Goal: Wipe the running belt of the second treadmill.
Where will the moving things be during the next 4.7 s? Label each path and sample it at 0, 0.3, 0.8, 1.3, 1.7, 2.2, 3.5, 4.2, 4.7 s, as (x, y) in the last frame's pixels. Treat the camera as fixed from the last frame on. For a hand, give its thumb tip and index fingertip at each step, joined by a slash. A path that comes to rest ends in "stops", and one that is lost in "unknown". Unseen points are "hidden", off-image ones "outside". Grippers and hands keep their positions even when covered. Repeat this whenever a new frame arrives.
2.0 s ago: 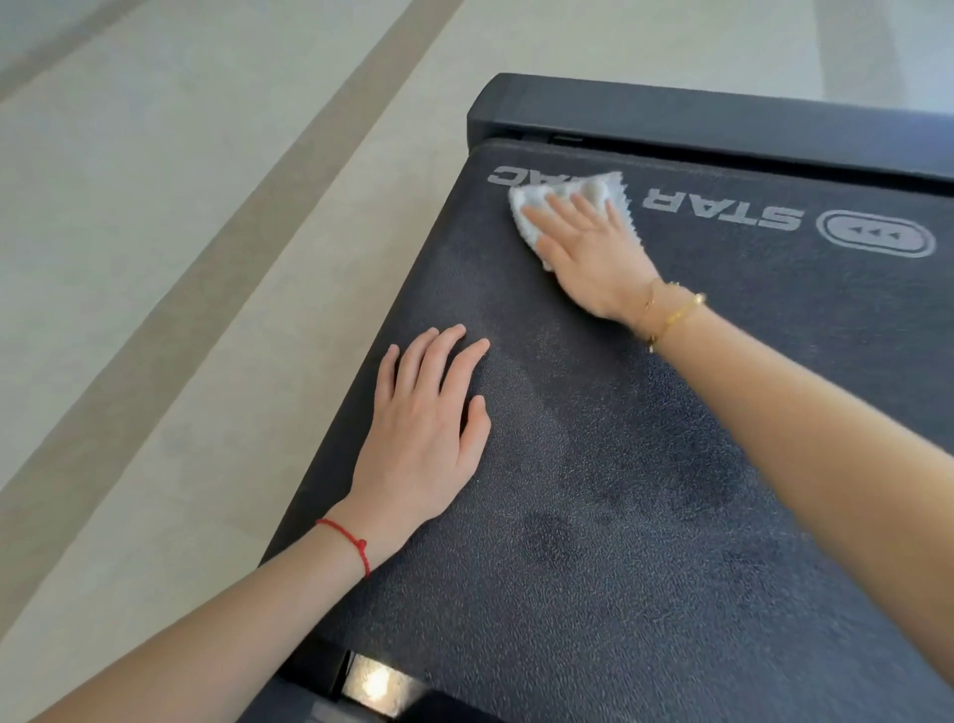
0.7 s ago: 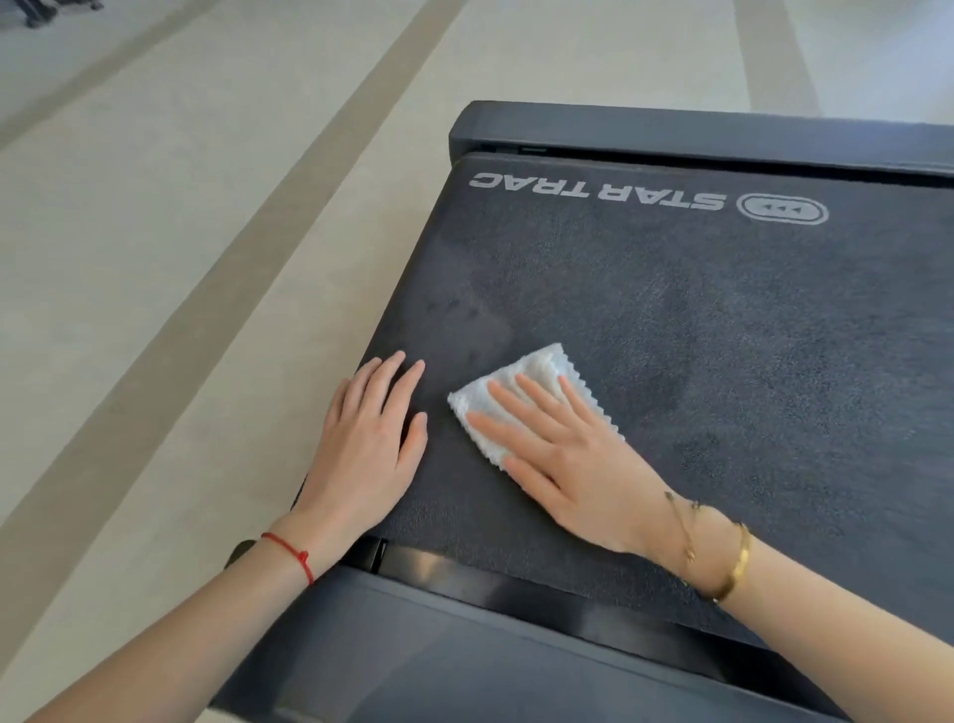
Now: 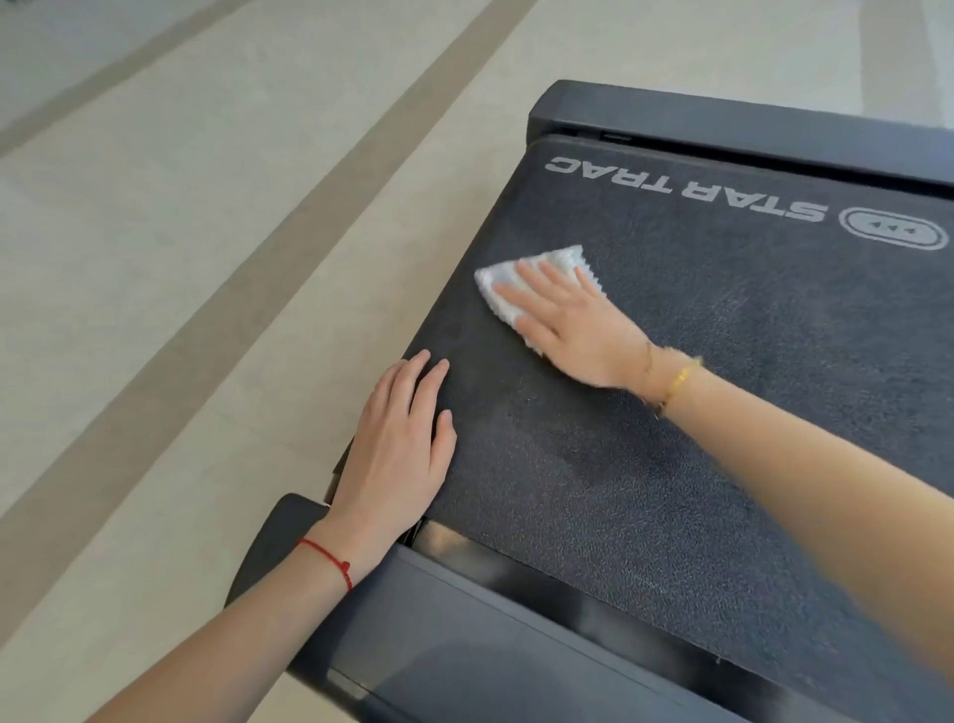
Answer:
white cleaning cloth: (538, 295) (509, 344) (544, 392) (603, 400) (654, 412) (665, 451) (748, 188) (759, 324) (767, 402)
left hand: (441, 411)/(437, 367) (439, 412)/(435, 369) (438, 412)/(435, 368) (439, 408)/(439, 365) (504, 370)/(506, 328) (572, 325)/(574, 286) (592, 301)/(592, 264) (591, 306)/(592, 269) (590, 312)/(596, 276)
right hand: (525, 314)/(503, 275) (486, 377)/(460, 337) (520, 421)/(493, 371) (573, 425)/(554, 373) (643, 440)/(621, 381) (655, 485)/(624, 424) (716, 187)/(714, 162) (727, 335)/(719, 291) (742, 415)/(730, 361)

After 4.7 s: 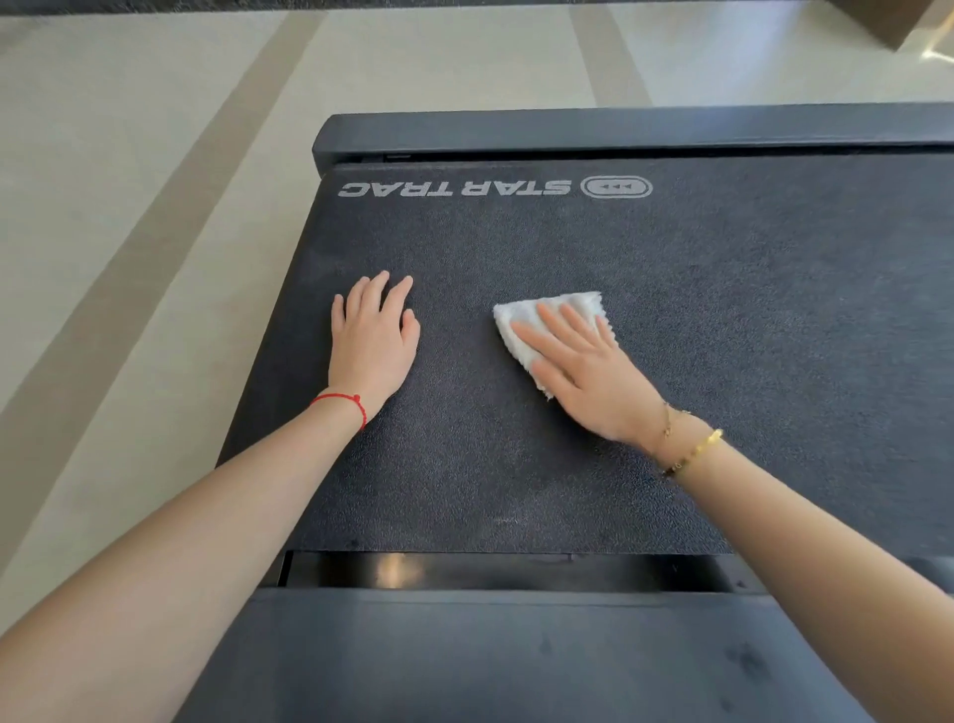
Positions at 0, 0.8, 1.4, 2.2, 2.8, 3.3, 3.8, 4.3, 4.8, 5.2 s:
white cleaning cloth: (555, 338) (564, 346) (581, 342) (592, 243) (530, 200) (575, 289) (561, 415) (566, 467) (621, 405) (672, 366)
left hand: (405, 309)/(402, 276) (414, 322)/(403, 284) (412, 323)/(401, 287) (488, 296)/(475, 255) (489, 292)/(474, 256) (487, 297)/(473, 259) (484, 301)/(475, 264) (484, 313)/(474, 275) (505, 323)/(500, 279) (564, 305)/(554, 263)
right hand: (540, 354)/(520, 314) (534, 368)/(521, 325) (543, 359)/(540, 313) (572, 252)/(562, 224) (514, 206)/(504, 185) (565, 316)/(545, 279) (553, 459)/(523, 408) (546, 515)/(519, 455) (590, 440)/(577, 383) (661, 391)/(644, 342)

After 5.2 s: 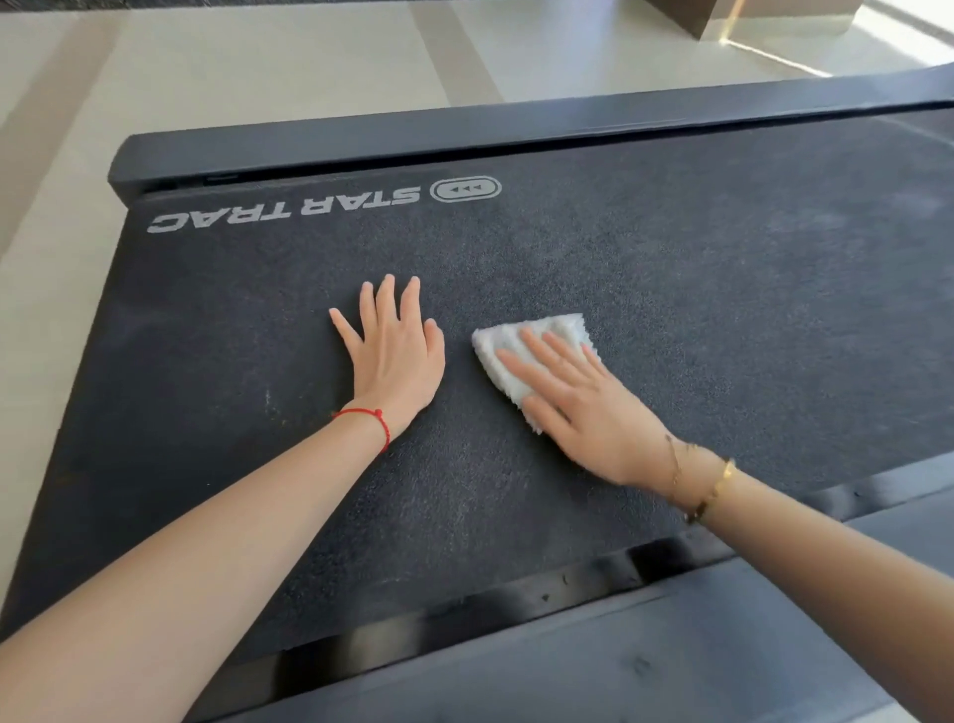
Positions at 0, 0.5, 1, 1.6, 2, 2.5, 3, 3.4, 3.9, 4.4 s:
white cleaning cloth: (537, 367) (544, 320) (525, 303) (538, 237) (465, 190) (522, 194) (568, 274) (560, 394) (557, 490) (582, 436)
left hand: (424, 319)/(408, 276) (433, 314)/(408, 276) (435, 316)/(410, 277) (436, 294)/(413, 260) (438, 289)/(417, 250) (436, 291)/(415, 253) (435, 291)/(414, 260) (441, 341)/(426, 300) (443, 358)/(428, 317) (444, 359)/(427, 319)
right hand: (530, 395)/(507, 347) (544, 344)/(513, 307) (515, 334)/(486, 299) (523, 248)/(501, 221) (436, 197)/(424, 176) (504, 204)/(485, 183) (549, 293)/(524, 263) (571, 423)/(525, 386) (576, 531)/(519, 505) (579, 478)/(534, 435)

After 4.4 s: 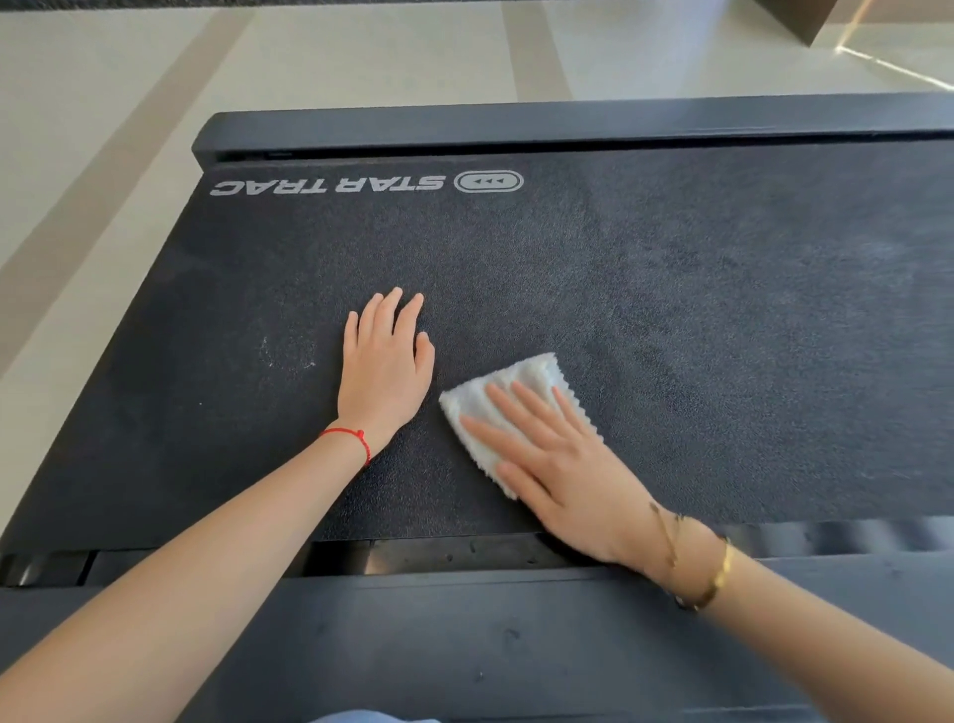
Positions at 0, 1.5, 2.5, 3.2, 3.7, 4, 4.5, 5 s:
white cleaning cloth: (517, 420) (583, 419) (637, 305) (611, 205) (563, 182) (660, 218) (703, 309) (678, 348)
left hand: (418, 333)/(412, 295) (461, 327)/(454, 278) (530, 284)/(515, 246) (533, 284)/(514, 249) (532, 283)/(514, 246) (530, 284)/(513, 250) stops
right hand: (505, 459)/(473, 412) (576, 452)/(554, 397) (623, 331)/(597, 293) (596, 215)/(582, 191) (550, 195)/(533, 175) (649, 231)/(631, 206) (687, 325)/(666, 284) (666, 367)/(641, 323)

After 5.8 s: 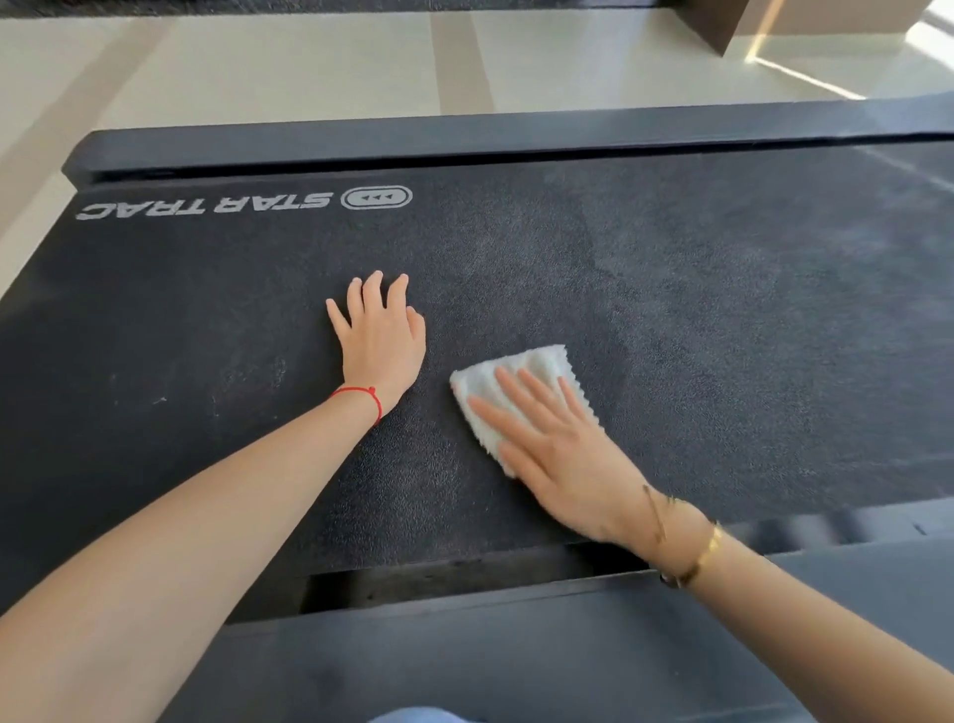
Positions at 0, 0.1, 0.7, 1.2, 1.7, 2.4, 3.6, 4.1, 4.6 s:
white cleaning cloth: (522, 405) (510, 452) (584, 410) (614, 266) (578, 223) (554, 182) (641, 377) (649, 461) (669, 379)
left hand: (404, 309)/(397, 274) (416, 313)/(412, 276) (514, 299)/(505, 257) (546, 282)/(530, 243) (551, 284)/(531, 247) (550, 282)/(529, 246) (552, 307)/(543, 270) (552, 314)/(543, 277) (552, 317)/(542, 278)
right hand: (506, 441)/(477, 394) (502, 497)/(466, 445) (583, 442)/(557, 389) (593, 288)/(574, 256) (558, 237)/(540, 213) (540, 194)/(523, 175) (652, 412)/(611, 374) (667, 491)/(616, 459) (662, 415)/(629, 367)

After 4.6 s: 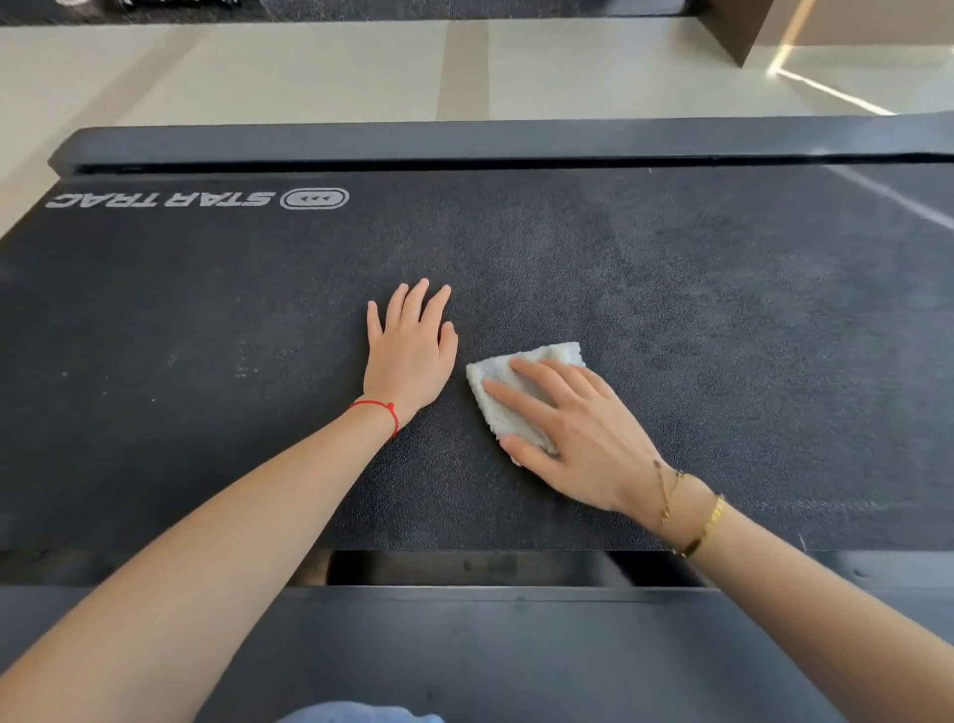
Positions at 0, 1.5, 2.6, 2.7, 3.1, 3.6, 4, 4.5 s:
white cleaning cloth: (529, 395) (641, 421) (627, 209) (582, 214) (606, 182) (662, 229) (678, 310) (657, 442)
left hand: (444, 323)/(441, 284) (555, 324)/(541, 278) (564, 282)/(552, 244) (566, 282)/(552, 245) (565, 280)/(549, 245) (561, 280)/(551, 247) (563, 280)/(551, 247) (565, 286)/(554, 256)
right hand: (510, 431)/(496, 379) (607, 446)/(597, 392) (597, 216)/(588, 194) (563, 224)/(549, 202) (576, 187)/(568, 170) (645, 240)/(627, 217) (677, 326)/(650, 293) (673, 477)/(627, 432)

